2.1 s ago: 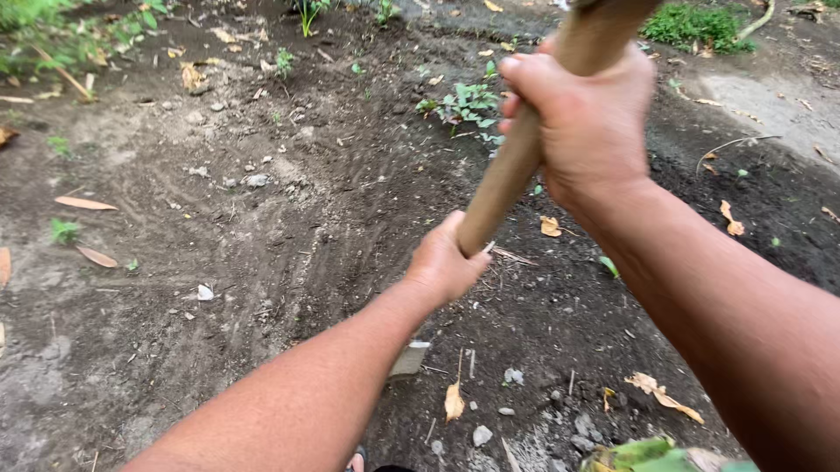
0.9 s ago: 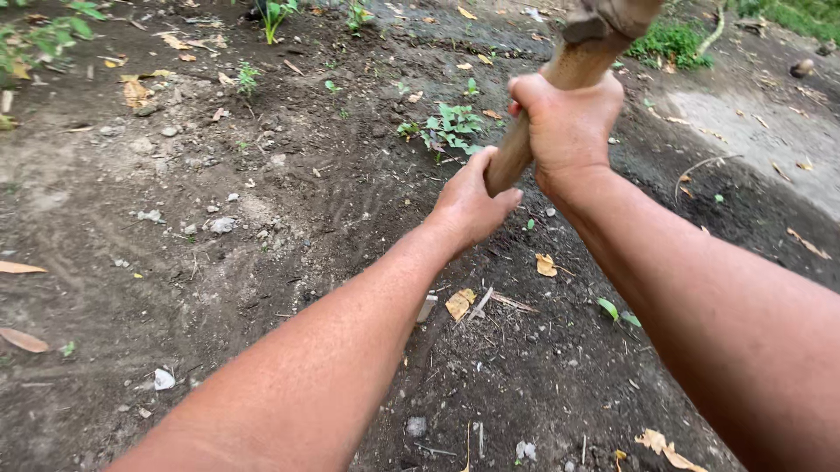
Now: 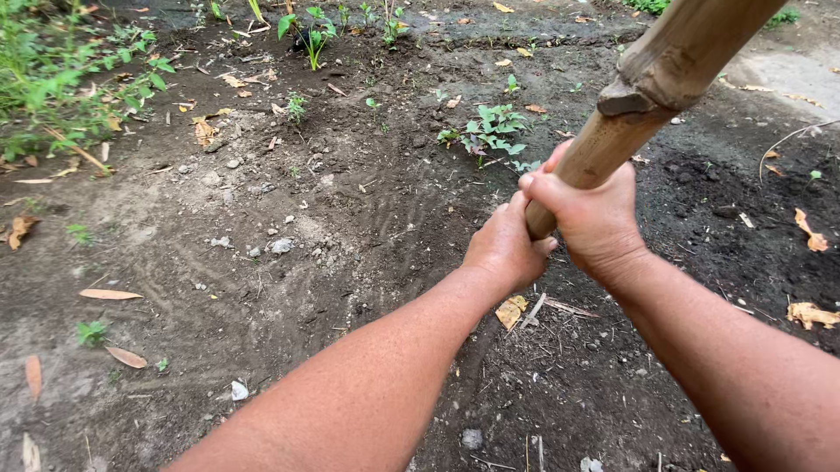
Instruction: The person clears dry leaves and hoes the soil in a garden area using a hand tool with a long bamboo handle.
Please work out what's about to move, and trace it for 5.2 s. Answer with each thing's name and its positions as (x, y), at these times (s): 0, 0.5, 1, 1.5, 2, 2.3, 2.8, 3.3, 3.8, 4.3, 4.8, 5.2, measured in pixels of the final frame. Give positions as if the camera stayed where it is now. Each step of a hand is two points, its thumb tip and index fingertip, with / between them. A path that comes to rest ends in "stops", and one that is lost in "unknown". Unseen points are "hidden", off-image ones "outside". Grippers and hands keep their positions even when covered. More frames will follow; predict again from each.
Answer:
hoe with long bamboo handle: (541, 218) (552, 199) (528, 196) (485, 164) (379, 43) (356, 50) (346, 48) (327, 37) (319, 35) (313, 51) outside outside
left hand: (556, 245)/(538, 196) (551, 230)/(532, 197) (529, 222)/(507, 193) (502, 203)/(482, 181) (409, 74)/(390, 57) (375, 81)/(344, 46) (367, 69)/(326, 44) (344, 60)/(323, 49) (338, 61)/(323, 56) (334, 74)/(323, 58) (336, 31)/(325, 18) (339, 19)/(324, 9)
right hand: (528, 183)/(545, 177) (588, 115)/(620, 93) (538, 88)/(556, 76) (465, 48)/(481, 39) outside outside (324, 8)/outside outside outside (288, 25)/(294, 15) outside outside

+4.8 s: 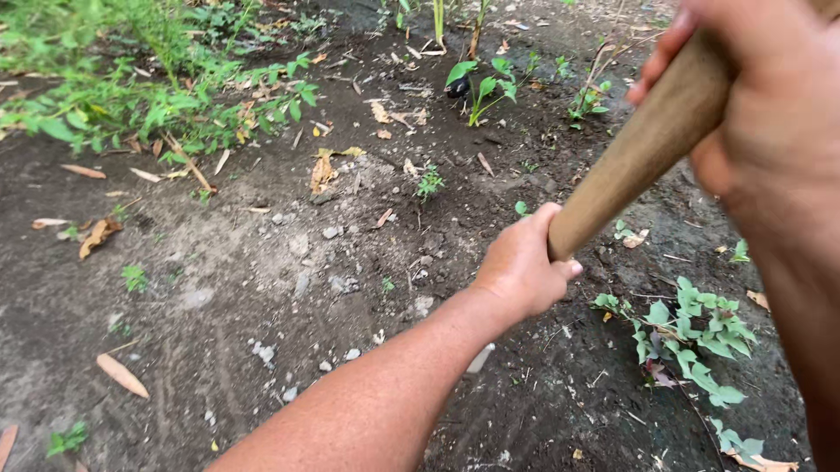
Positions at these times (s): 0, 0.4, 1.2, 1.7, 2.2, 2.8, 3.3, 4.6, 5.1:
hoe with long bamboo handle: (570, 231) (579, 171) (546, 142) (521, 131) (543, 117) (496, 13) (449, 61) (423, 25) (428, 46)
left hand: (582, 269)/(568, 225) (584, 200)/(562, 165) (557, 179)/(540, 157) (541, 167)/(524, 139) (547, 170)/(549, 142) (495, 61)/(489, 33) (461, 112)/(458, 94) (438, 93)/(434, 78) (442, 83)/(440, 71)
right hand: outside/(698, 6) (580, 99)/(608, 84) (543, 55)/(564, 43) (501, 40)/(521, 29) outside outside outside outside outside

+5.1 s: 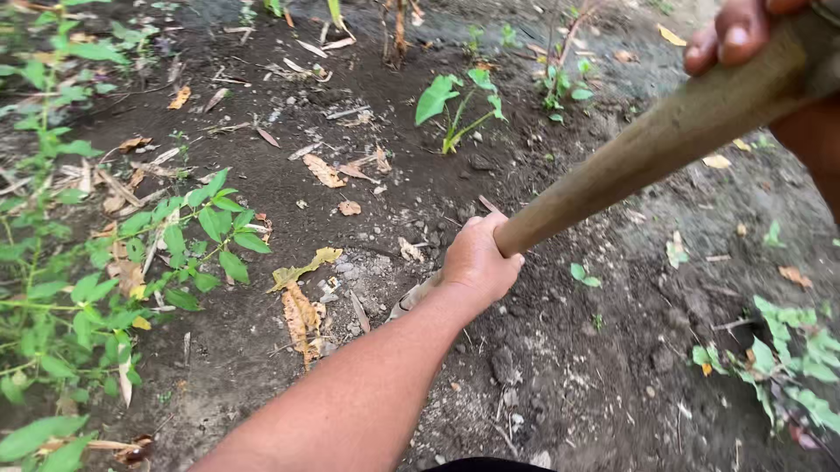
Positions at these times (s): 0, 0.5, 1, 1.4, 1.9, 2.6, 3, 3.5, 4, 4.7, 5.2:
hoe with long bamboo handle: (516, 233) (501, 166) (511, 184) (511, 190) (475, 202) (439, 371) (412, 306) (395, 304) (386, 343) (375, 294) (383, 198)
left hand: (520, 254)/(508, 231) (505, 209)/(507, 173) (505, 214)/(491, 172) (496, 220)/(486, 186) (473, 243)/(483, 211) (458, 348)/(455, 353) (428, 285)/(426, 284) (404, 272)/(408, 286) (400, 308)/(399, 321) (407, 322)/(402, 326) (399, 208)/(404, 207)
right hand: outside/(782, 29) (607, 90)/(625, 82) (576, 119)/(599, 108) (590, 135)/(614, 124) (491, 160)/(511, 166) (431, 446)/(446, 402) (416, 393)/(440, 339) (370, 337)/(402, 303) (374, 436)/(406, 385) outside (369, 235)/(382, 238)

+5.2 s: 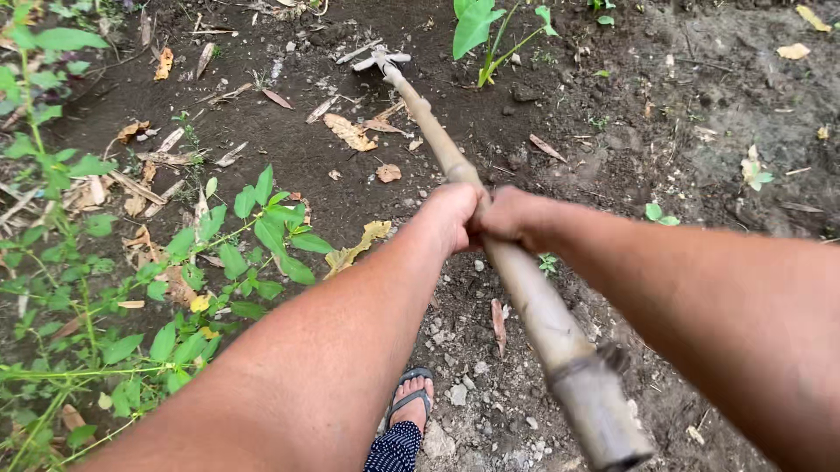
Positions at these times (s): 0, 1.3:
right hand: (465, 230)/(474, 228) (487, 218)/(491, 203)

